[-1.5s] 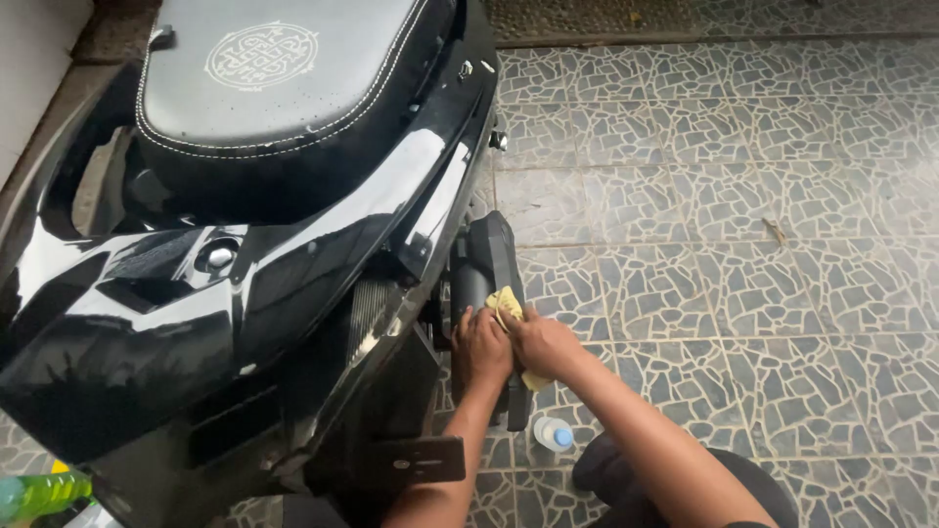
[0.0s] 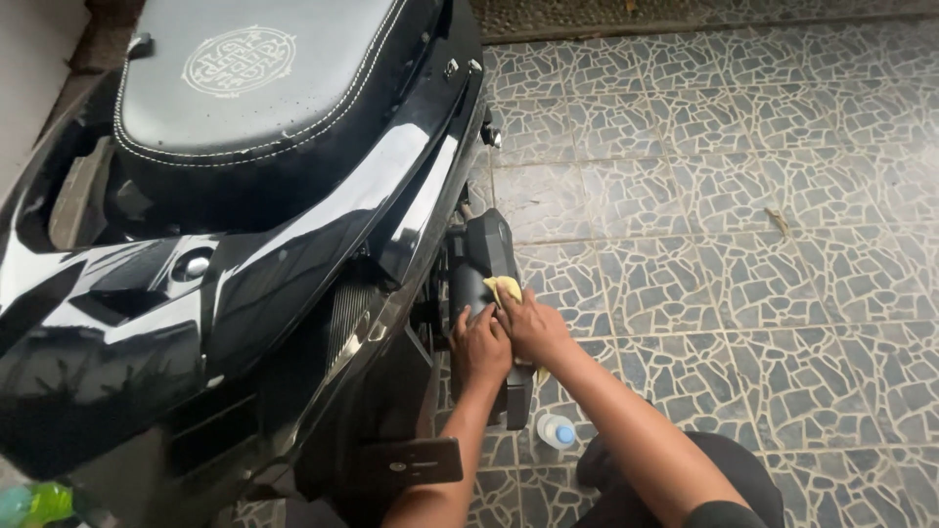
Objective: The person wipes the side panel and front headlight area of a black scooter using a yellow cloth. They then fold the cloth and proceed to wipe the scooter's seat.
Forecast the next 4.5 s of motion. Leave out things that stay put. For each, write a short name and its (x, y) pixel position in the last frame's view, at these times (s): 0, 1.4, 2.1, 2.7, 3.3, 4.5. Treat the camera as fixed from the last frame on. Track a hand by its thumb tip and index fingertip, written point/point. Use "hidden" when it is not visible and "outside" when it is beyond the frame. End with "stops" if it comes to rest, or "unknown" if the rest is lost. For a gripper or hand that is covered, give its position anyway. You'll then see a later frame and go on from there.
yellow cloth: (508, 296) (510, 272) (527, 370) (530, 287) (553, 395) (519, 343)
left hand: (494, 323)/(497, 305) (494, 321)/(497, 304) (499, 321)/(501, 299) (505, 326)/(507, 300) (508, 330)/(509, 303) (481, 341)/(473, 328)
right hand: (500, 313)/(499, 287) (508, 280)/(502, 255) (521, 385)/(521, 341) (529, 277)/(533, 258) (539, 389)/(530, 371) (540, 364)/(536, 357)

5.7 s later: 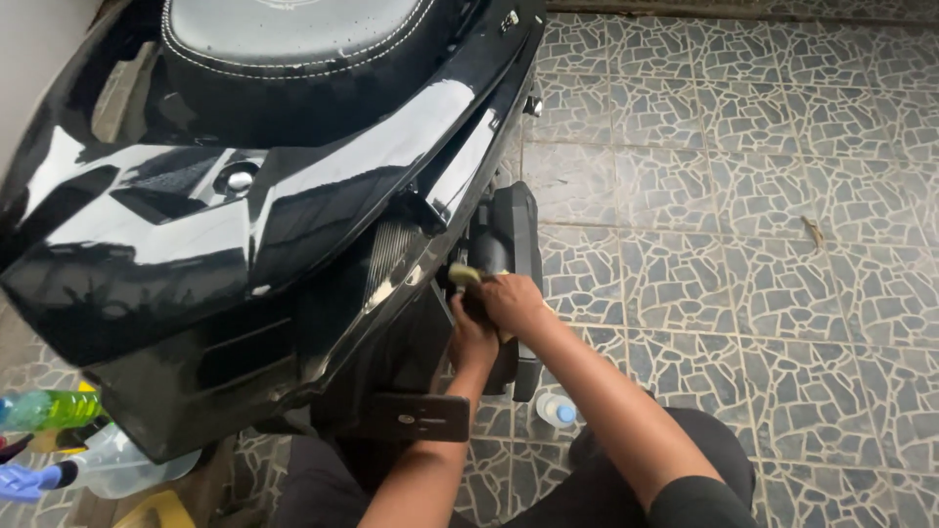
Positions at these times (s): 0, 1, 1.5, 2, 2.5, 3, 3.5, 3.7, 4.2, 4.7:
yellow cloth: (472, 285) (476, 281) (496, 287) (547, 298) (550, 317) (546, 317) stops
left hand: (485, 320)/(460, 296) (490, 315)/(480, 303) (487, 315)/(482, 301) (489, 304)/(481, 279) (498, 305)/(496, 286) (494, 301)/(491, 283) (523, 303)/(512, 282) stops
right hand: (488, 295)/(492, 304) (480, 283)/(483, 293) (497, 299)/(497, 290) (552, 320)/(546, 309) (535, 351)/(531, 318) (520, 346)/(529, 312) (528, 325)/(523, 300) stops

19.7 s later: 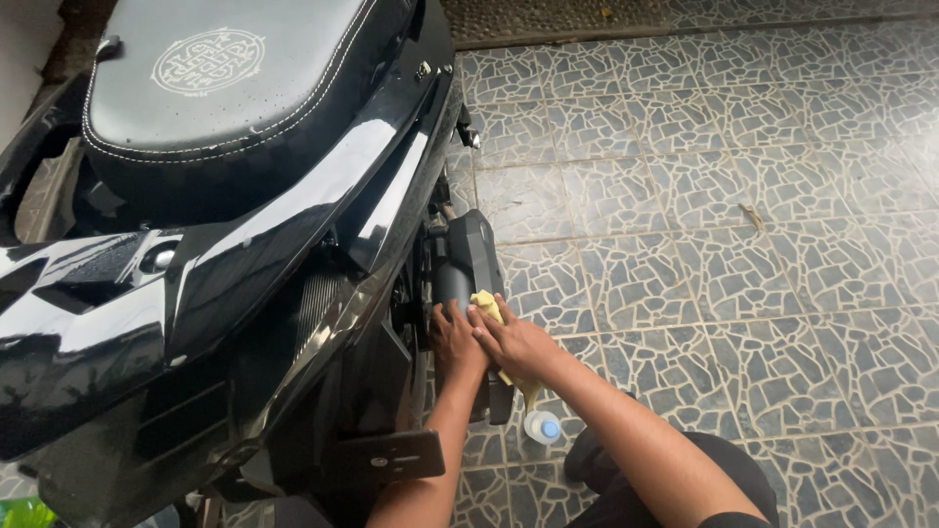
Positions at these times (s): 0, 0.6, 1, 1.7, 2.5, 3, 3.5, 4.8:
left hand: (473, 312)/(461, 305) (473, 312)/(460, 305) (472, 312)/(459, 304) (472, 312)/(461, 305) (473, 312)/(460, 305) (471, 312)/(457, 305) (474, 313)/(459, 304) (481, 319)/(480, 305)
right hand: (475, 333)/(471, 311) (477, 333)/(473, 311) (476, 332)/(473, 310) (475, 331)/(472, 309) (476, 332)/(473, 311) (476, 332)/(472, 311) (477, 333)/(472, 311) (499, 319)/(484, 294)

